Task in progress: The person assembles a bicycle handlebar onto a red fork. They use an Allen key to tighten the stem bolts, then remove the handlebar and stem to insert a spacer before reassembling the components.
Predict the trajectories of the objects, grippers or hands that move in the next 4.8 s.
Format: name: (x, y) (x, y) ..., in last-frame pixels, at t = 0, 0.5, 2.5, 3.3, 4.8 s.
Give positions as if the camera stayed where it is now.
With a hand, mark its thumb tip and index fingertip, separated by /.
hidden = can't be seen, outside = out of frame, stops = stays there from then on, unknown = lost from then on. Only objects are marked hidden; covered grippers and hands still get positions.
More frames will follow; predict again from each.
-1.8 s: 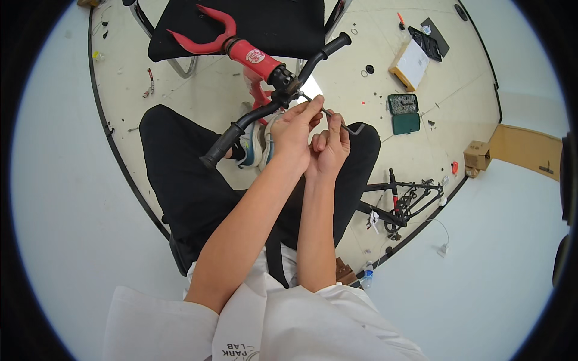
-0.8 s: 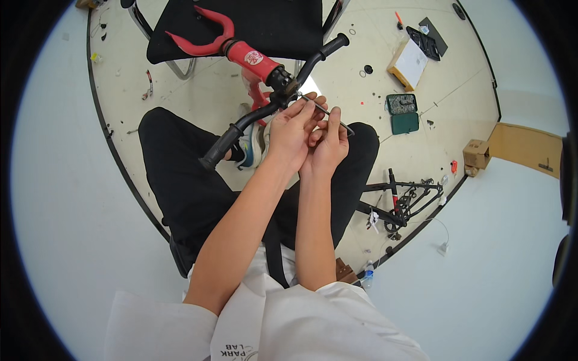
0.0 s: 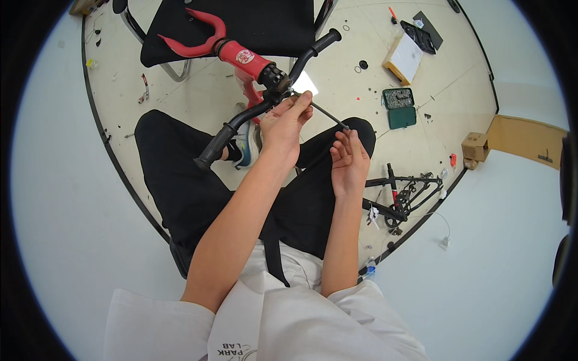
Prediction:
right hand: (355, 133)/(345, 130) (350, 131)/(346, 124) (350, 139)/(338, 135) (338, 141)/(338, 134) (347, 132)/(339, 127)

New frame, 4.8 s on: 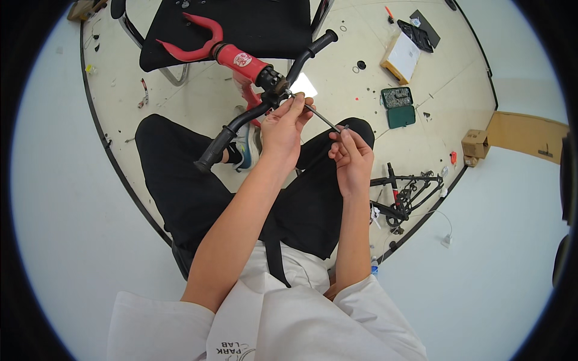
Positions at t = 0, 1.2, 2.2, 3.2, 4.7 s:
right hand: (345, 132)/(337, 128) (349, 139)/(331, 142) (343, 140)/(324, 143) (345, 144)/(328, 149) (339, 137)/(331, 140)

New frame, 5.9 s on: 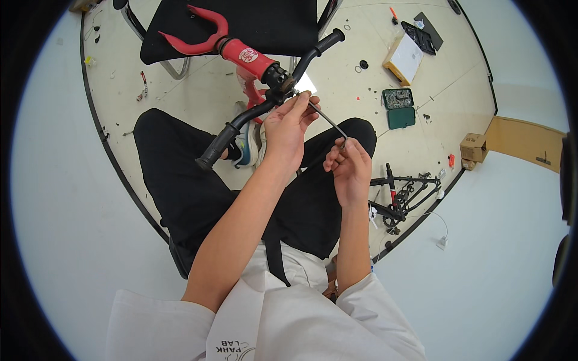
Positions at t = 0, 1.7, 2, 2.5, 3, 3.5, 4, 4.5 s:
left hand: (304, 94)/(311, 93) (302, 94)/(310, 94) (300, 95)/(310, 95) (301, 99)/(310, 97) (262, 149)/(270, 150) (294, 133)/(299, 134) (325, 117)/(323, 119) (320, 110)/(315, 112)
right hand: (351, 141)/(338, 142) (363, 141)/(347, 136) (357, 141)/(337, 143) (346, 143)/(343, 133) (350, 138)/(352, 129) (345, 137)/(343, 135) (341, 140)/(334, 138) (340, 139)/(334, 136)

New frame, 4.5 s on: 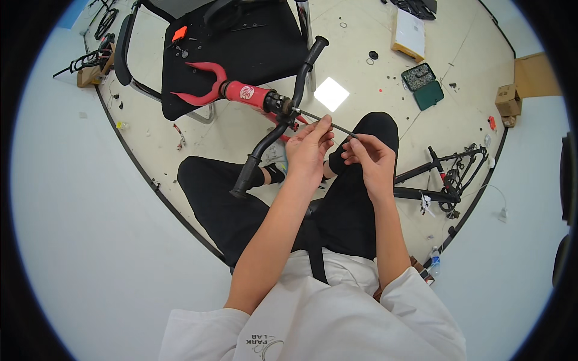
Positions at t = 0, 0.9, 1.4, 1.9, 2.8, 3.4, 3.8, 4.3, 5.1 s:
black Allen key: (331, 125) (326, 127) (333, 131) (307, 151) (303, 144) (317, 127) (329, 104) stops
red bicycle fork and frame with black handlebar: (267, 99) (267, 99) (267, 99) (267, 99) (267, 99) (267, 99) (267, 99) (267, 99) (281, 88)
silver stem bolt: (297, 110) (297, 110) (297, 111) (298, 111) (300, 112) (304, 112) (304, 113) (307, 105) (311, 94)
left hand: (327, 119)/(325, 121) (311, 117)/(311, 118) (311, 118)/(312, 121) (294, 176)/(293, 171) (296, 171)/(294, 167) (331, 138)/(328, 135) (338, 90)/(342, 84) (296, 116)/(300, 115) (329, 105)/(345, 116)
right hand: (354, 140)/(349, 138) (344, 139)/(346, 137) (365, 142)/(356, 137) (320, 125)/(316, 129) (308, 116)/(306, 123) (311, 120)/(312, 117) (349, 118)/(344, 111) (359, 122)/(354, 124) (361, 137)/(355, 139)

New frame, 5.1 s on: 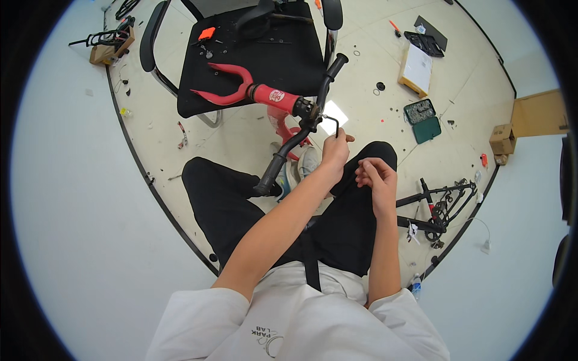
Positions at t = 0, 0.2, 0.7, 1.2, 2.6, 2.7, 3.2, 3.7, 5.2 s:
black Allen key: (337, 131) (331, 140) (338, 124) (319, 157) (297, 183) (303, 175) (325, 135) (342, 124) hidden
red bicycle fork and frame with black handlebar: (297, 106) (290, 115) (290, 117) (290, 117) (274, 137) (275, 135) (291, 114) stops
silver stem bolt: (323, 116) (316, 128) (317, 130) (314, 134) (298, 154) (300, 152) (315, 129) stops
left hand: (339, 129)/(351, 141) (334, 129)/(347, 140) (339, 100)/(360, 93) (311, 161)/(312, 179) (308, 156)/(317, 160) (311, 150)/(319, 156) (332, 122)/(341, 135) (329, 123)/(340, 132) (327, 137)/(331, 132)
right hand: (366, 161)/(360, 163) (359, 152)/(353, 154) (379, 166)/(371, 167) (361, 163)/(354, 165) (346, 187)/(344, 176) (331, 200)/(328, 180) (341, 160)/(323, 146) (366, 126)/(341, 113) (332, 122)/(326, 119)

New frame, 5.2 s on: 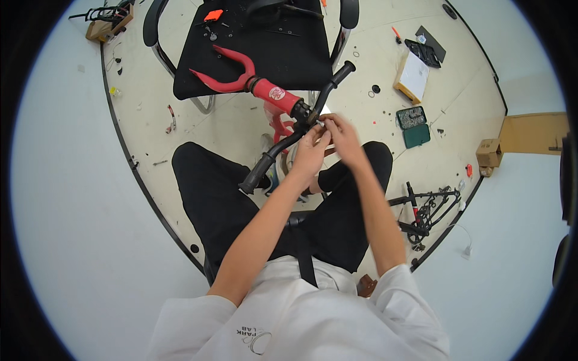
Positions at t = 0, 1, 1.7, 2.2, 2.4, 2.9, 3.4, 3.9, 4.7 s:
red bicycle fork and frame with black handlebar: (296, 106) (296, 106) (296, 106) (296, 106) (296, 106) (296, 106) (296, 106) (296, 106) (307, 133)
left hand: (329, 132)/(332, 128) (294, 180)/(297, 182) (297, 182)/(300, 184) (297, 182)/(299, 185) (298, 182)/(300, 185) (300, 182)/(302, 184) (295, 183)/(296, 185) (295, 183)/(296, 185) (261, 140)/(258, 141)
right hand: (335, 118)/(329, 115) (324, 127)/(326, 127) (329, 120)/(324, 130) (328, 124)/(326, 131) (327, 120)/(320, 134) (327, 121)/(321, 131) (326, 121)/(320, 135) (326, 128)/(330, 125) (326, 162)/(329, 152)

